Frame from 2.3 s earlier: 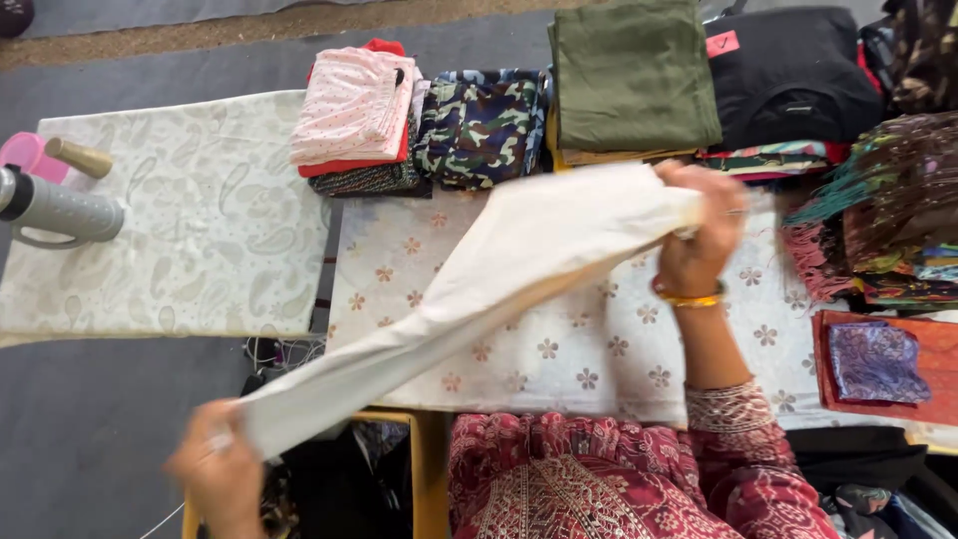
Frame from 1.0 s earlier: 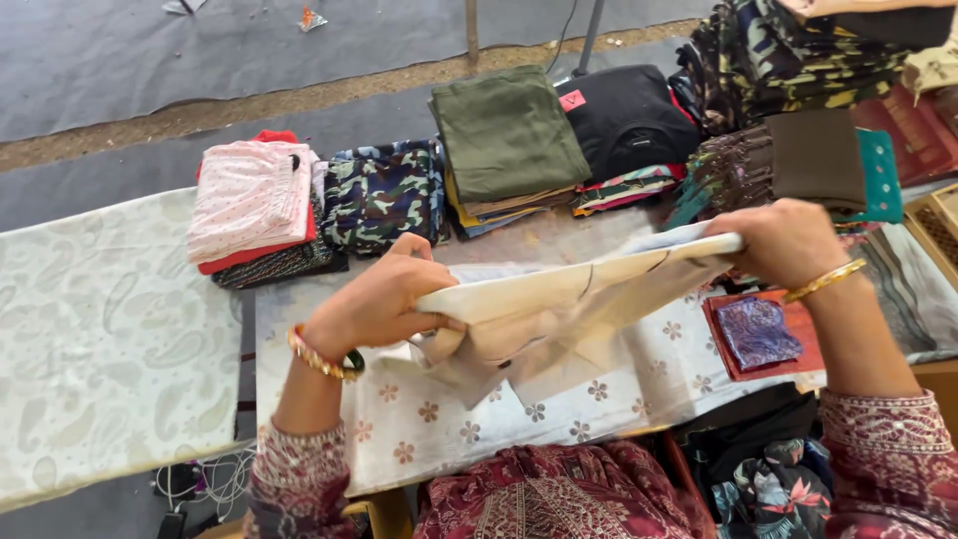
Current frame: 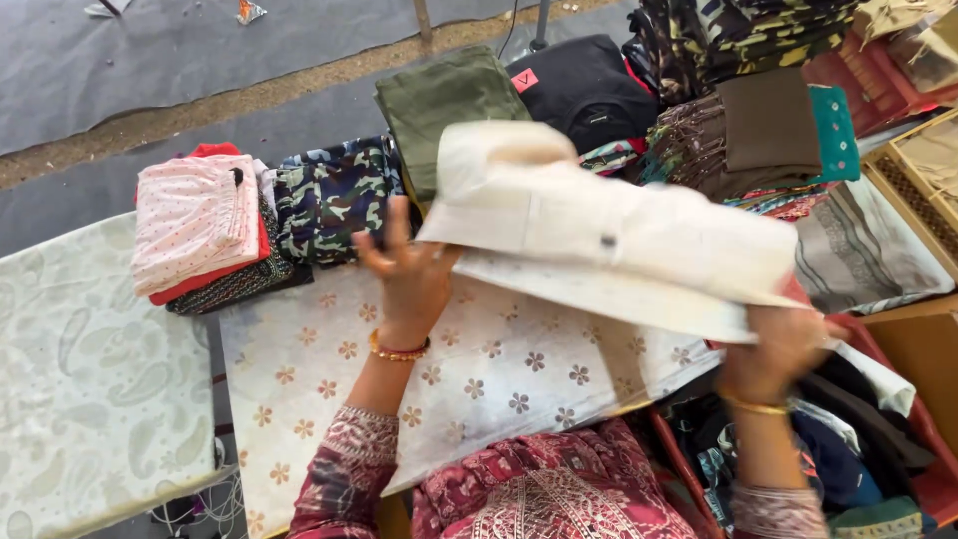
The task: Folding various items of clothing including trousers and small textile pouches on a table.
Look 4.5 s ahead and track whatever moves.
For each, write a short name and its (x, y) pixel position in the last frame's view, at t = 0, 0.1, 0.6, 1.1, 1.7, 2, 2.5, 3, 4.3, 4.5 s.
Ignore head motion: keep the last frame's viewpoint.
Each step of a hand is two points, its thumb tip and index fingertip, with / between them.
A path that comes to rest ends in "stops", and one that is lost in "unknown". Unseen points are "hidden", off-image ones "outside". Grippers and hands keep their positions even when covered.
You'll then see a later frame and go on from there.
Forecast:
beige shorts: (599, 232) (574, 224) (533, 276) (501, 305) (499, 300) (492, 301) (468, 243) (483, 286) (451, 244) (420, 179)
left hand: (444, 253)/(456, 232) (441, 297)/(444, 293) (432, 276)/(429, 252) (423, 366)/(420, 355) (429, 387)/(418, 375) (442, 409)/(425, 389) (339, 269)/(312, 246) (378, 383)/(370, 366) (303, 259)/(279, 249) (183, 209)/(156, 210)
right hand: (712, 318)/(707, 303) (643, 376)/(647, 367) (622, 379)/(619, 371) (567, 384)/(553, 370) (621, 307)/(634, 273) (621, 322)/(627, 294) (628, 197)/(655, 149) (627, 284)/(629, 269) (636, 149)/(625, 143) (712, 57)/(707, 52)

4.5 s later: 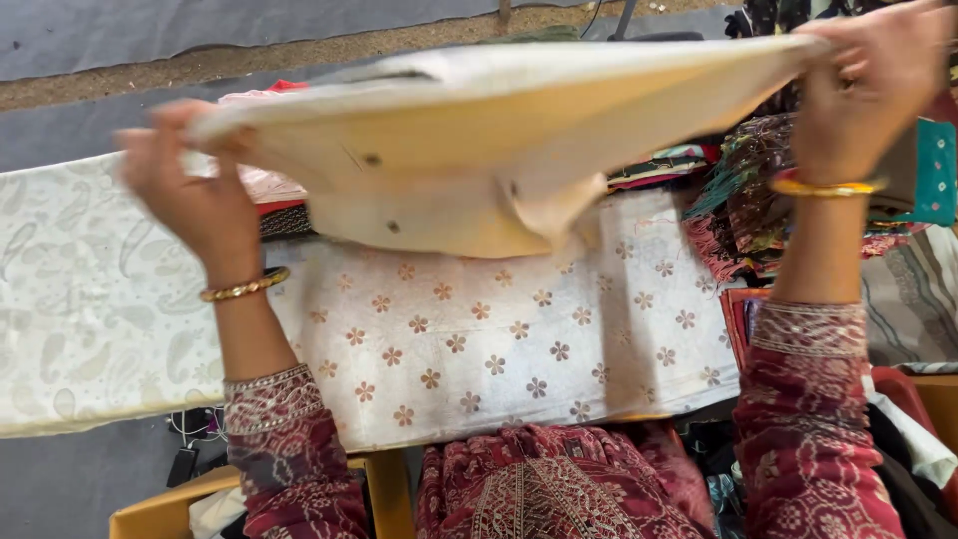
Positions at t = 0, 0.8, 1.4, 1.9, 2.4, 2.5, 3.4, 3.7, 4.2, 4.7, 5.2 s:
beige shorts: (486, 138) (505, 166) (492, 292) (488, 301) (478, 303) (487, 302) (487, 302) (487, 302) (487, 302) (484, 306) (497, 338)
left hand: (243, 135)/(218, 131) (329, 168)/(322, 163) (384, 380)/(387, 367) (416, 377)/(423, 370) (451, 337)/(447, 307) (453, 330)/(449, 305) (488, 387)/(485, 354) (453, 385)/(441, 353) (455, 386)/(442, 351) (369, 257)/(350, 256) (374, 353)/(372, 337)
right hand: (799, 69)/(795, 63) (724, 117)/(730, 117) (634, 340)/(623, 332) (592, 339)/(583, 327) (553, 285)/(564, 255) (559, 274)/(572, 245) (504, 382)/(496, 352) (595, 317)/(606, 287) (598, 302)/(598, 282) (571, 229)/(582, 215) (613, 317)/(613, 298)

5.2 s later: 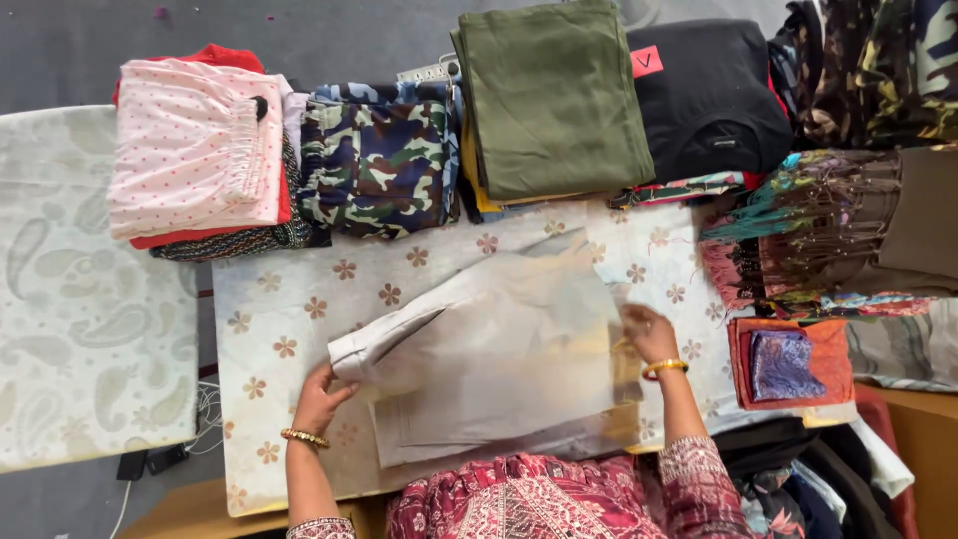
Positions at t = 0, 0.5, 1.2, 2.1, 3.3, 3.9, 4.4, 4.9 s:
beige shorts: (494, 352) (484, 329) (503, 337) (508, 349) (510, 353) (505, 362) (505, 352) (494, 363)
left hand: (356, 382)/(352, 359) (362, 318)/(361, 317) (334, 343)/(339, 346) (333, 339)/(339, 331) (378, 437)/(356, 412) (386, 443)/(370, 427) (398, 423)/(368, 409) (375, 413)/(375, 389)
right hand: (622, 329)/(622, 307) (587, 247)/(600, 223) (662, 274)/(656, 266) (664, 263)/(672, 242) (650, 375)/(650, 364) (627, 398)/(631, 394) (624, 377)/(646, 349) (632, 344)/(620, 336)

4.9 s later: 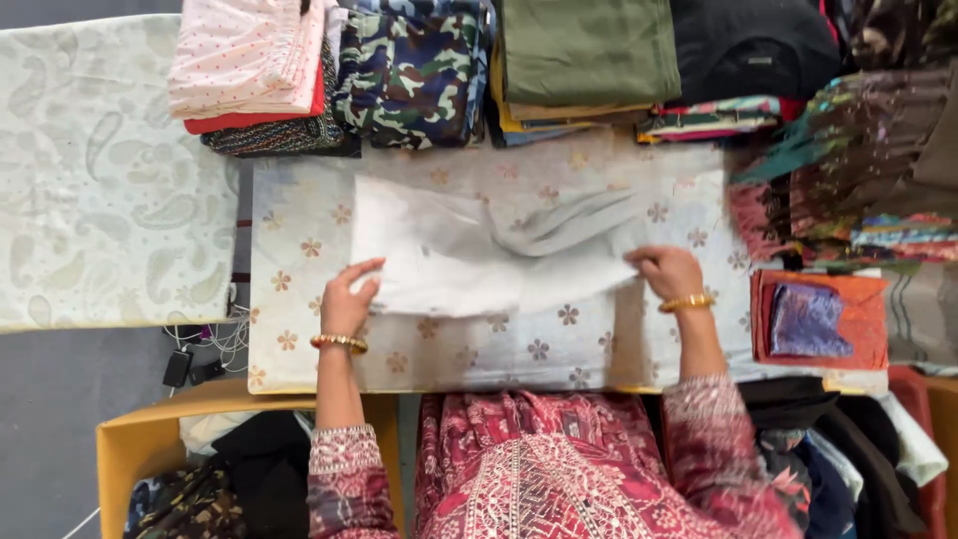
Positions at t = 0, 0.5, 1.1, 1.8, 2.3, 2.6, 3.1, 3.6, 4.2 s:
beige shorts: (497, 252) (481, 179) (485, 242) (487, 252) (487, 252) (487, 252) (487, 252) (487, 252) (501, 252)
left hand: (375, 276)/(378, 254) (314, 228)/(310, 201) (371, 310)/(368, 290) (405, 264)/(384, 234) (421, 246)/(405, 213) (422, 248)/(405, 216) (444, 305)/(430, 272) (489, 318)/(481, 284) (393, 333)/(405, 304)
right hand: (646, 255)/(635, 248) (697, 185)/(688, 170) (620, 274)/(615, 263) (536, 221)/(548, 185) (543, 190)/(554, 156) (540, 194)/(554, 158) (566, 271)/(578, 236) (507, 329)/(499, 293) (622, 295)/(610, 280)

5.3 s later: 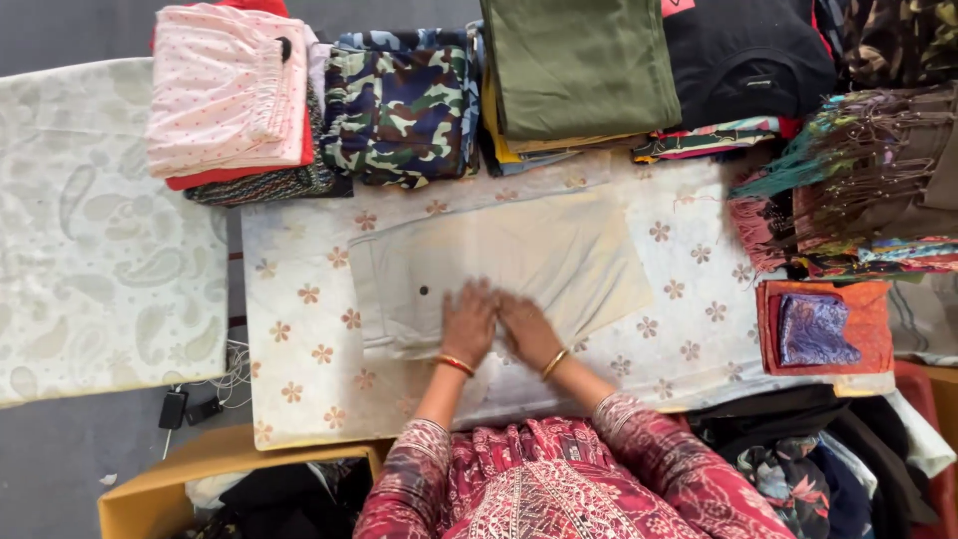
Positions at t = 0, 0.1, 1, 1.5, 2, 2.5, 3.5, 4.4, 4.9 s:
beige shorts: (497, 277) (494, 275) (494, 275) (494, 275) (494, 275) (494, 275) (469, 272) (428, 297) (431, 293)
left hand: (484, 312)/(484, 287) (491, 324)/(491, 295) (441, 325)/(435, 293) (438, 275)/(429, 244) (428, 253)/(416, 219) (409, 250)/(397, 220) (445, 286)/(475, 268) (375, 333)/(363, 307) (375, 261)/(354, 241)
right hand: (509, 323)/(504, 296) (506, 341)/(500, 311) (621, 299)/(643, 268) (549, 244)/(559, 209) (536, 233)/(545, 199) (566, 214)/(577, 178) (515, 310)/(521, 285) (459, 358)/(448, 318) (465, 356)/(452, 319)

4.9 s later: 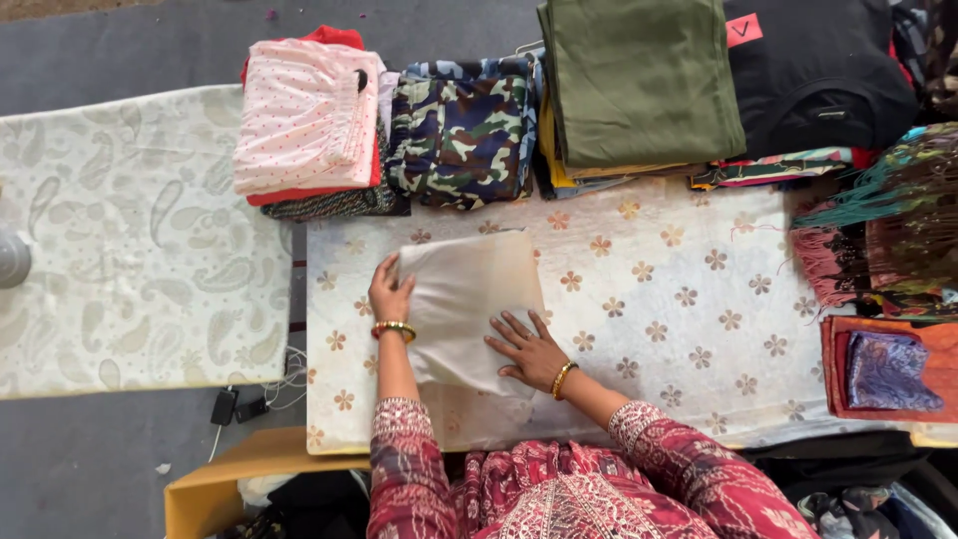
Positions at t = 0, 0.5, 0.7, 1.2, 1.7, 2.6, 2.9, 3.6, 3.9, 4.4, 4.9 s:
beige shorts: (467, 310) (466, 315) (462, 311) (494, 256) (527, 301) (532, 291) (536, 294) (544, 304) (545, 306) (542, 302) (549, 309)
left hand: (415, 278)/(396, 258) (419, 304)/(393, 295) (425, 317)/(391, 309) (483, 306)/(476, 276) (550, 398)/(547, 355) (578, 370)/(582, 319) (503, 284)/(500, 272) (500, 277)/(469, 249) (502, 339)/(475, 311) (498, 354)/(480, 323) (487, 297)/(467, 274)
right hand: (498, 373)/(486, 336) (501, 373)/(488, 336) (509, 355)/(501, 319) (607, 320)/(611, 296) (644, 312)/(644, 302) (598, 240)/(609, 207) (606, 249)/(617, 222) (599, 262)/(616, 218) (602, 308)/(628, 269) (609, 324)/(627, 280) (609, 259)/(620, 231)

